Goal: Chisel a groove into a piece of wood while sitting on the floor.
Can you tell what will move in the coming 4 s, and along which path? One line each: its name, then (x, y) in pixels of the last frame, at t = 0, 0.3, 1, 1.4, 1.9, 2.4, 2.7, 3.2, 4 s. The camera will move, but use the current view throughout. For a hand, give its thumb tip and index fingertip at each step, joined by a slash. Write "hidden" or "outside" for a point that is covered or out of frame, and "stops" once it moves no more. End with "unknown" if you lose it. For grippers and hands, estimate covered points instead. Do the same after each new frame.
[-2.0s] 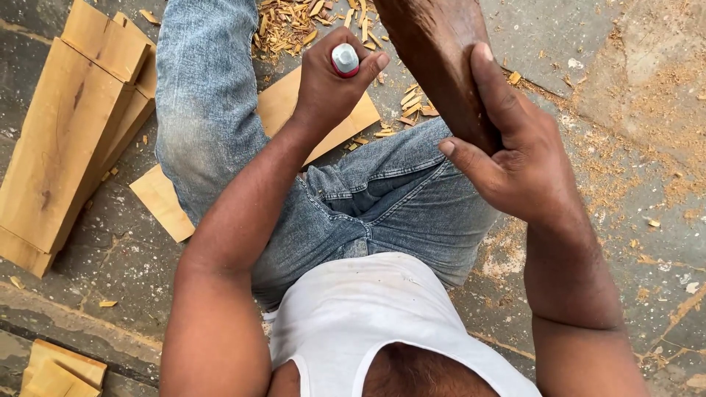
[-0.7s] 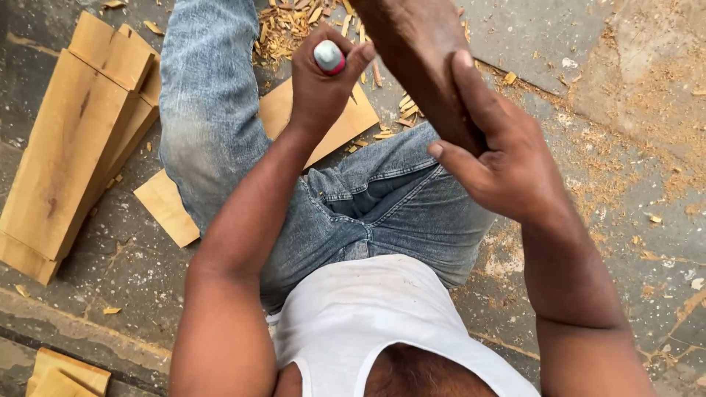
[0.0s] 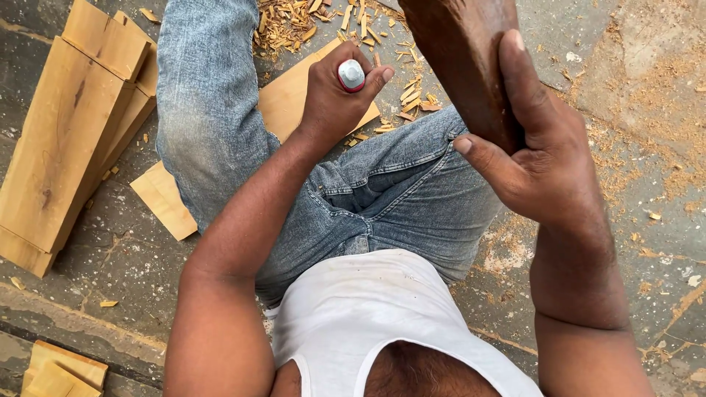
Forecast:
chisel with red and blue handle: (351, 76) (355, 77) (352, 72) (352, 78) (357, 98) (355, 76) (356, 79) (351, 77) (365, 86)
dark wooden mallet: (466, 53) (473, 54) (494, 54) (358, 36) (361, 42) (437, 57) (444, 62) (458, 66) (435, 67)
left hand: (391, 72)/(368, 79) (395, 75)/(372, 80) (391, 67)/(368, 75) (383, 71)/(372, 71) (382, 88)/(376, 72) (395, 73)/(371, 80) (396, 76)/(372, 83) (389, 73)/(368, 81) (392, 84)/(377, 87)
right hand: (457, 143)/(515, 47) (458, 138)/(526, 38) (471, 135)/(558, 34) (410, 128)/(405, 41) (413, 144)/(417, 56) (446, 151)/(486, 58) (451, 152)/(492, 59) (456, 152)/(517, 53) (416, 149)/(420, 87)

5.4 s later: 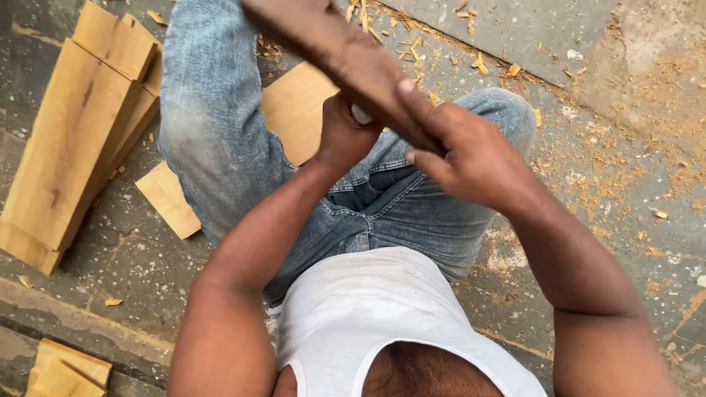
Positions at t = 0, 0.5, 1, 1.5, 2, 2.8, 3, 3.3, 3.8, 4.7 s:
chisel with red and blue handle: (360, 114) (352, 76) (389, 61) (409, 51) (385, 112) (406, 150) (403, 149) (387, 128) (370, 99) (382, 113)
dark wooden mallet: (344, 61) outside (429, 3) stops
light wooden plank: (278, 130) (278, 130) (276, 121) (278, 100) (267, 113) stops
left hand: (385, 104)/(380, 97) (417, 128)/(402, 120) (345, 121)/(330, 90) (308, 98)/(299, 62) (313, 122)/(304, 74) (313, 124)/(308, 72) (315, 124)/(309, 73) (316, 124)/(309, 74) (319, 125)/(312, 75) (318, 116)/(312, 69)
right hand: (411, 155)/(403, 78) (415, 24)/(423, 23) (373, 82)/(384, 61) (378, 74)/(390, 54) (397, 155)/(395, 113) (426, 186)/(422, 157) (417, 183)/(417, 156) (405, 168)/(404, 141) (388, 135)/(386, 110) (389, 138)/(388, 111)

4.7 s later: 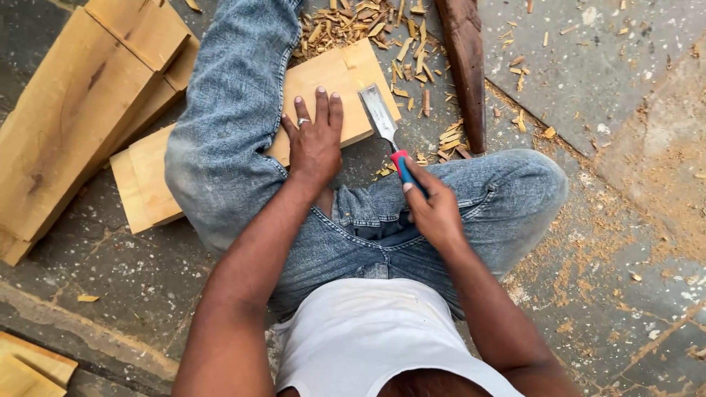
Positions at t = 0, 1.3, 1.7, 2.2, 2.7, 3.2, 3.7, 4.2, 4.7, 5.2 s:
chisel with red and blue handle: (396, 151) (439, 63) (411, 53) (460, 53) (441, 208) (445, 155) (449, 150) (424, 165) (412, 85) hidden
light wooden plank: (282, 128) (282, 128) (303, 108) (297, 119) (191, 280) stops
left hand: (328, 138)/(332, 92) (337, 142)/(337, 95) (330, 68)/(307, 16) (312, 110)/(307, 85) (450, 236)/(476, 204) (490, 189)/(484, 143) (495, 183)/(479, 131) (471, 172)/(468, 142) (449, 181)/(452, 137) (434, 169)/(438, 135)
right hand: (399, 176)/(401, 150) (402, 113)/(421, 101) (383, 116)/(402, 90) (409, 99)/(431, 76) (472, 178)/(450, 142) (535, 185)/(517, 169) (568, 200)/(548, 183) (356, 157)/(364, 136) (344, 175)/(356, 161) (381, 213)/(366, 185)

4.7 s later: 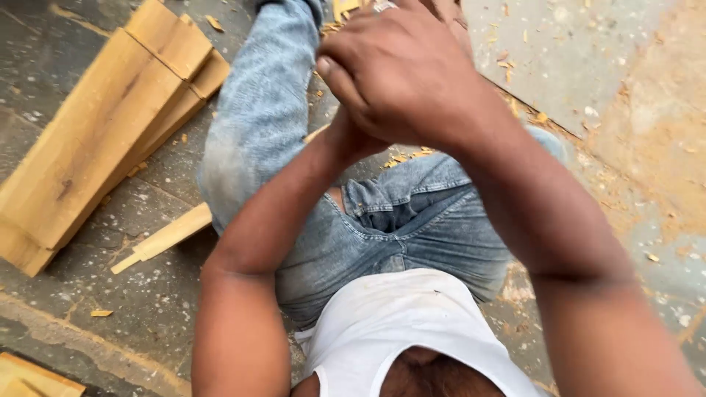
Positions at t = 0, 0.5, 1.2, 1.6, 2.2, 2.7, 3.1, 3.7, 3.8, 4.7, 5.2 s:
chisel with red and blue handle: (382, 9) hidden hidden (366, 32) (410, 86) (431, 80) (426, 87) (373, 82) (400, 93) (424, 111) (425, 107)
dark wooden mallet: (457, 28) (457, 28) (457, 28) (457, 28) (457, 28) (457, 28) (457, 28) (457, 28) (415, 18) (517, 40) (568, 51)
light wooden plank: (199, 218) (199, 218) (199, 218) (199, 218) (199, 218) (323, 119) (311, 124) (270, 124) stops
left hand: (432, 103)/(427, 56) (418, 104)/(416, 64) (413, 100)/(404, 87) (405, 96)/(396, 66) (190, 164)/(178, 128) (220, 175)/(218, 158) (231, 190)/(218, 174) (406, 92)/(386, 68) (440, 98)/(426, 62) (465, 103)/(463, 76) (463, 89)/(467, 72)
right hand: (321, 71)/(332, 62) (350, 66)/(336, 53) (352, 60)/(331, 35) (323, 74)/(319, 59) (382, 88)/(384, 71) (406, 90)/(408, 81) (408, 97)/(417, 85) (380, 122)/(383, 89) (415, 92)/(435, 67) unknown

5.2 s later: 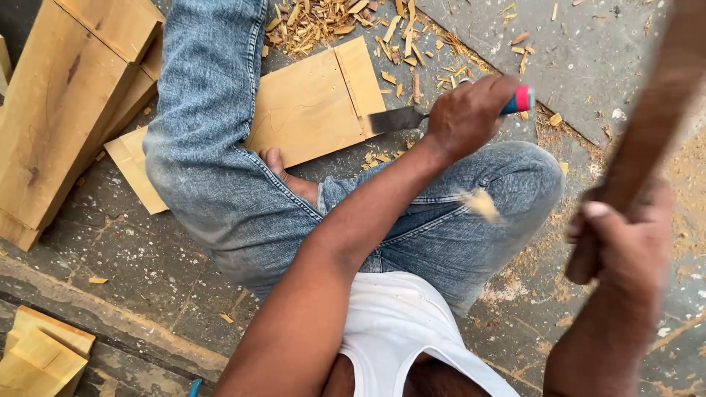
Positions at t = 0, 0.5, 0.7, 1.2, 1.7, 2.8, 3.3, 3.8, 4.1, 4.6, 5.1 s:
chisel with red and blue handle: (452, 110) (445, 94) (439, 97) (433, 82) (434, 68) (426, 61) (416, 54) (417, 31) (416, 32) (411, 26) (469, 87)
dark wooden mallet: (653, 121) (539, 115) (609, 106) (533, 105) (674, 135) (696, 167) (587, 60) (689, 193) (532, 33) (516, 48) (505, 3)
left hand: (502, 95)/(512, 78) (493, 87)/(499, 63) (487, 79)/(495, 59) (484, 64)/(489, 47) (485, 50)/(487, 23) (478, 43)/(477, 15) (467, 27)/(476, 7) (473, 8)/outside outside (461, 1)/outside (527, 112)/(538, 109)
right hand: (592, 206)/(625, 182) (531, 193)/(549, 181) (563, 201)/(594, 172) (516, 185)/(539, 162) (646, 145)/(670, 127) (658, 191)/(666, 185) (549, 158)/(576, 129) (686, 137)/(674, 148) (513, 130)/(538, 93) (512, 122)/(539, 95) (463, 98)/(477, 88)

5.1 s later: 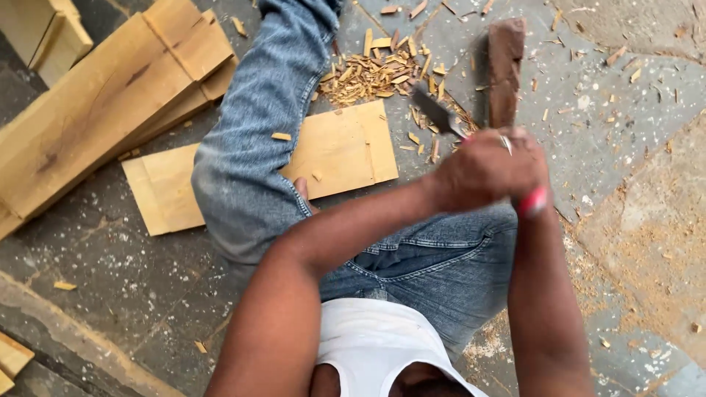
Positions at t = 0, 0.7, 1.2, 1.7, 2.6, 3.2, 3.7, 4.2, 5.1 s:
chisel with red and blue handle: (474, 146) (422, 182) (456, 192) (418, 231) (436, 261) (428, 261) (425, 254) (427, 261) (419, 234)
dark wooden mallet: (504, 88) (519, 157) stops
light wooden plank: (300, 157) (307, 180) (304, 178) (301, 188) stops
left hand: (520, 171)/(529, 169) (395, 149)/(373, 120) (345, 169)/(343, 144) (366, 196)/(352, 159) (376, 164)/(358, 127) stops
right hand: (463, 156)/(474, 150) (404, 182)/(413, 170) (430, 190)/(443, 182) (421, 270)/(423, 232) (447, 297)/(447, 271) (435, 296)/(438, 271) (430, 287)/(433, 263) (431, 289)/(434, 264) (428, 273)/(430, 249)

